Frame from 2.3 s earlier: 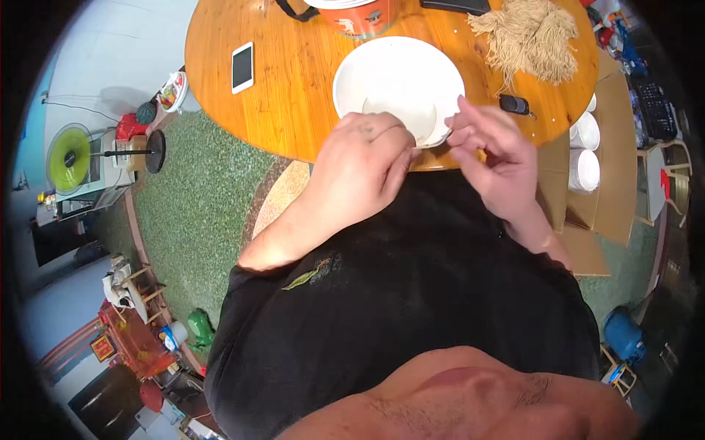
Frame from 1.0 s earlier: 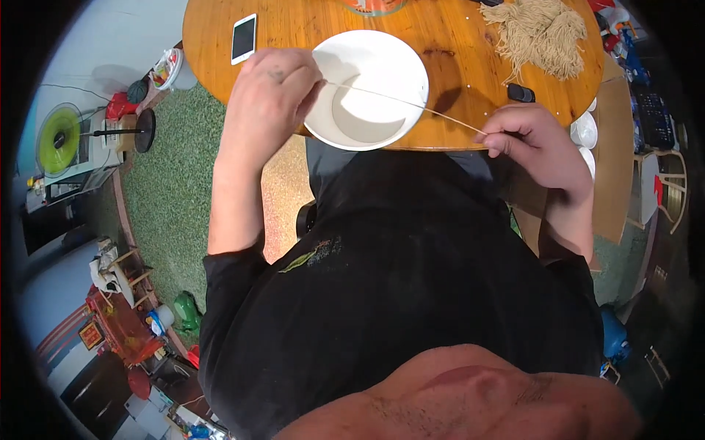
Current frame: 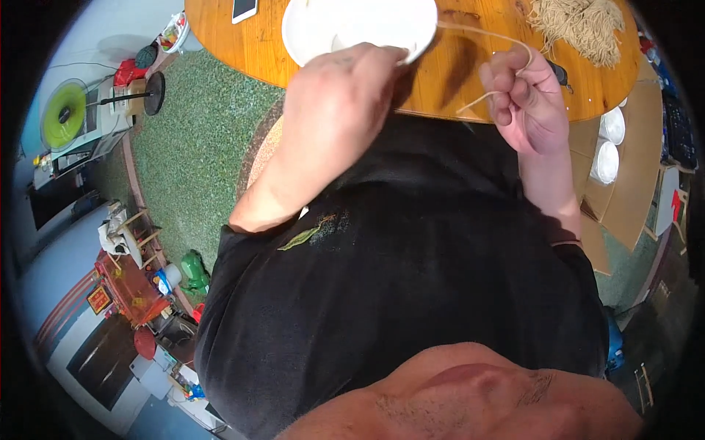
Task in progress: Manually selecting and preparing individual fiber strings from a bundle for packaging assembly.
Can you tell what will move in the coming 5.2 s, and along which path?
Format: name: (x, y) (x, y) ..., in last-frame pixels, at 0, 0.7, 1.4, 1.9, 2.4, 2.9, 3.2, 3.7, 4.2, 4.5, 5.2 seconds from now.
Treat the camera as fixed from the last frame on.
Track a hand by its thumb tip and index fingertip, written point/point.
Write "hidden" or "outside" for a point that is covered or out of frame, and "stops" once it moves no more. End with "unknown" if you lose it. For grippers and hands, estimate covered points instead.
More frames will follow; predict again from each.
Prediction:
orange paper bucket with white interior: (359, 24) (345, 47) (345, 47) (380, 45) (379, 50) (385, 50) (390, 55) (389, 47) (379, 55) (400, 66) (388, 53)
beige fiber string: (507, 38) (484, 71) (440, 64) (410, 58) (408, 56) (408, 55) (409, 54) (403, 59) (423, 66) (426, 67) (440, 63)
left hand: (389, 79)/(399, 63) (423, 118)/(422, 101) (416, 115)/(413, 118) (372, 55)/(370, 45) (369, 40)/(382, 24) (380, 39)/(389, 27) (381, 46)/(393, 39) (386, 44)/(386, 43) (390, 61)/(396, 63) (405, 58)/(412, 56) (433, 56)/(436, 57)
right hand: (530, 84)/(504, 59) (471, 97)/(466, 77) (424, 114)/(425, 103) (422, 65)/(425, 62) (422, 68)/(434, 71) (415, 64)/(425, 66) (412, 63)/(424, 68) (411, 68)/(418, 68) (431, 68)/(432, 59) (457, 64)/(454, 60) (461, 81)/(473, 85)

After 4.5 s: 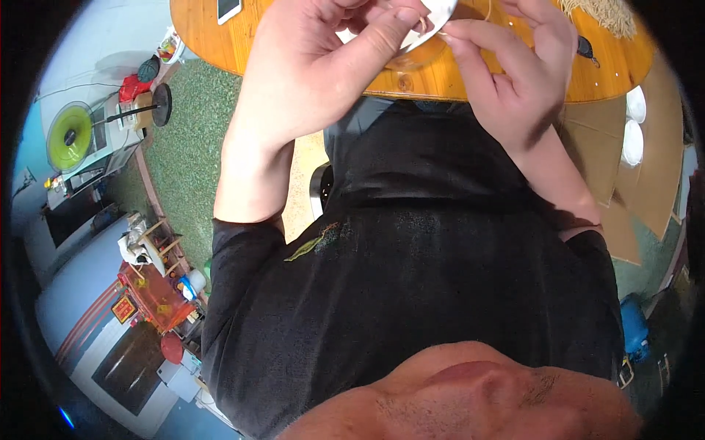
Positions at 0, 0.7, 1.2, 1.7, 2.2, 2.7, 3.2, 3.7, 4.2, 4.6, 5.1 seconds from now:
orange paper bucket with white interior: (410, 33) (393, 21) (389, 19) (438, 37) (425, 30) outside (435, 37) (440, 49) (438, 24) (444, 20) (444, 26)
beige fiber string: (443, 32) (459, 27) (451, 19) (448, 21) (450, 10) (476, 27) (469, 21) (467, 25) (467, 41) (467, 37) (465, 13)
left hand: (414, 20)/(423, 18) (450, 20)/(453, 22) (457, 10)/(456, 8) (454, 2)/(454, 9) (464, 32)/(469, 2) (481, 24)/(494, 13) (457, 4)/(454, 16) (475, 10)/(469, 25) outside outside/(427, 1) (441, 12)/(426, 7)
right hand: (480, 30)/(477, 23) (489, 48)/(505, 52) (461, 18)/outside (475, 29)/(471, 5) (478, 9)/outside (472, 37)/outside (486, 42)/(500, 31) (484, 32)/(501, 28) (486, 64)/(487, 61) (486, 45)/(493, 58) (493, 11)/(482, 1)

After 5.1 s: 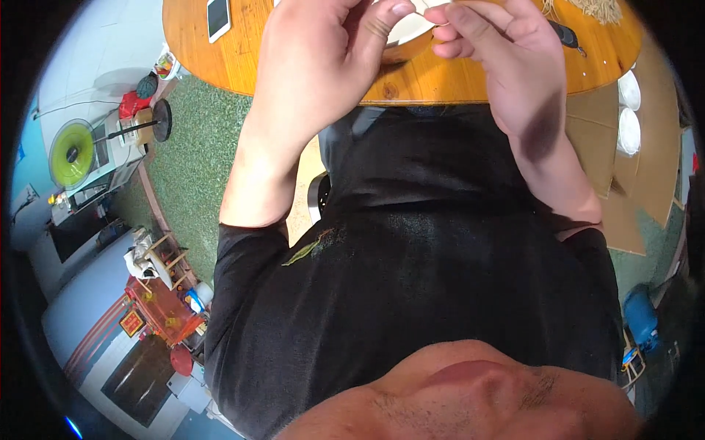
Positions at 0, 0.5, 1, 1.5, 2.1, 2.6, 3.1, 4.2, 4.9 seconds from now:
orange paper bucket with white interior: (405, 26) (370, 80) (393, 68) (376, 41) (373, 50) (399, 66) (409, 47) outside hidden
beige fiber string: (424, 10) (428, 18) (433, 27) (438, 32) (435, 28) (439, 19) (449, 25) (444, 62) hidden
left hand: (399, 13)/(382, 10) (444, 23)/(434, 2) (410, 15)/outside (422, 33)/(410, 35) (421, 38)/(408, 42) (426, 29)/(424, 21) (410, 24)/(407, 33) (418, 74)/(417, 28) (345, 41)/outside
right hand: (453, 2)/outside (429, 20)/(420, 25) (446, 20)/(436, 26) (486, 32)/(464, 29) (452, 40)/(454, 23) (447, 18)/(455, 16) (458, 26)/(469, 23) (454, 95)/(481, 25) unknown

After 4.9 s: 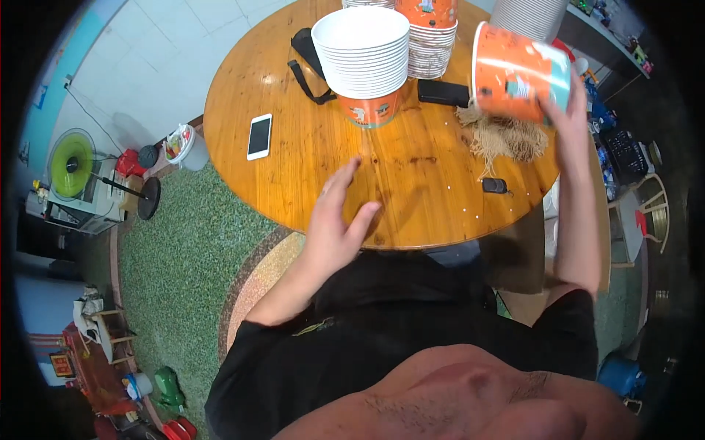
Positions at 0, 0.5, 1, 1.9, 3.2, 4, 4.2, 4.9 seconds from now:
orange paper bucket with white interior: (520, 75) outside (468, 0) (432, 10) hidden hidden hidden hidden
orange paper bucket with white interior: (360, 31) (360, 31) (360, 31) hidden hidden (402, 60) (419, 128) (379, 147)
left hand: (374, 204)/(358, 160) (129, 302)/(582, 296) (96, 386)/(192, 438) outside/(455, 376) (323, 243)/(319, 247) (328, 294)/(307, 274) (322, 302)/(313, 278) (387, 200)/(392, 183)
right hand: (544, 95)/(563, 68) outside outside (390, 60)/(388, 34) (348, 27)/(356, 24) (443, 59)/(450, 53) (438, 179)/(443, 176) (499, 162)/(494, 156)

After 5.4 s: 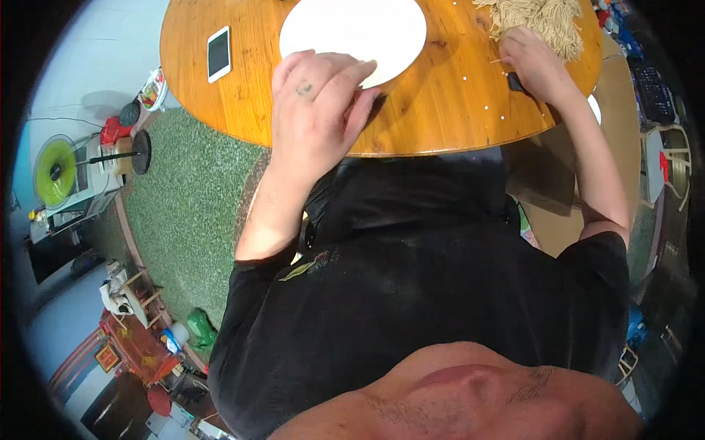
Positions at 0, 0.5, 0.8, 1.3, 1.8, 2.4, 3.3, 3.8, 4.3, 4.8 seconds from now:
orange paper bucket with white interior: (352, 35) (353, 52) (332, 60) (329, 72) (340, 66) (386, 100) (392, 92) (386, 95) (393, 96) (405, 102)
beige fiber string: (499, 57) (456, 65) (415, 83) (476, 66) (481, 84) (417, 102) (412, 89) (406, 86) (408, 87) (418, 97)
left hand: (370, 91)/(370, 68) (364, 92)/(358, 69) (377, 96)/(372, 77) (401, 108)/(411, 86) (397, 118)/(408, 98) (416, 119)/(386, 78) (385, 74)/(404, 63) (389, 87)/(397, 81) (393, 83)/(395, 77) (429, 75)/(433, 74)
right hand: (511, 54)/(510, 51) (475, 71)/(474, 65) (441, 91)/(432, 82) (437, 103)/(431, 89) (415, 125)/(410, 102) (418, 115)/(423, 107) (419, 98)/(428, 106) (410, 92)/(418, 103) (412, 90)/(419, 98) (427, 110)/(430, 109)

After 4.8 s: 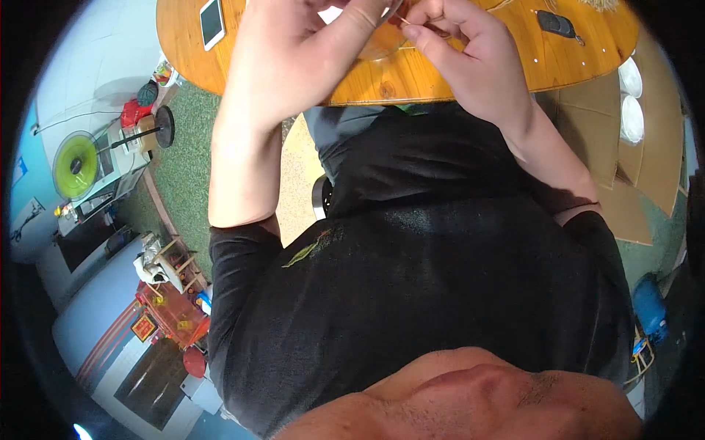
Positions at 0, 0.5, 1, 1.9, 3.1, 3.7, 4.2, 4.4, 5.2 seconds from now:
orange paper bucket with white interior: (377, 24) (391, 27) (387, 42) (368, 50) (347, 41) (358, 44) (359, 44) (360, 41) (383, 31)
beige fiber string: (403, 21) (411, 43) (423, 21) (415, 26) (415, 29) (420, 31) (409, 28) (408, 28) (405, 34)
left hand: outside (389, 4)/outside (398, 23)/outside (401, 18)/outside (402, 29)/outside (413, 35)/(413, 21) (400, 38)/(390, 33) (395, 37)/(381, 32) (370, 60)/(369, 54)
right hand: (424, 39)/(428, 38) (438, 67)/(441, 62) (445, 16)/(447, 7) (446, 26)/(451, 10) (440, 22)/(431, 19) (429, 33)/(426, 22) (439, 29)/(441, 19) (438, 28)/(446, 25) (450, 19)/(460, 11)

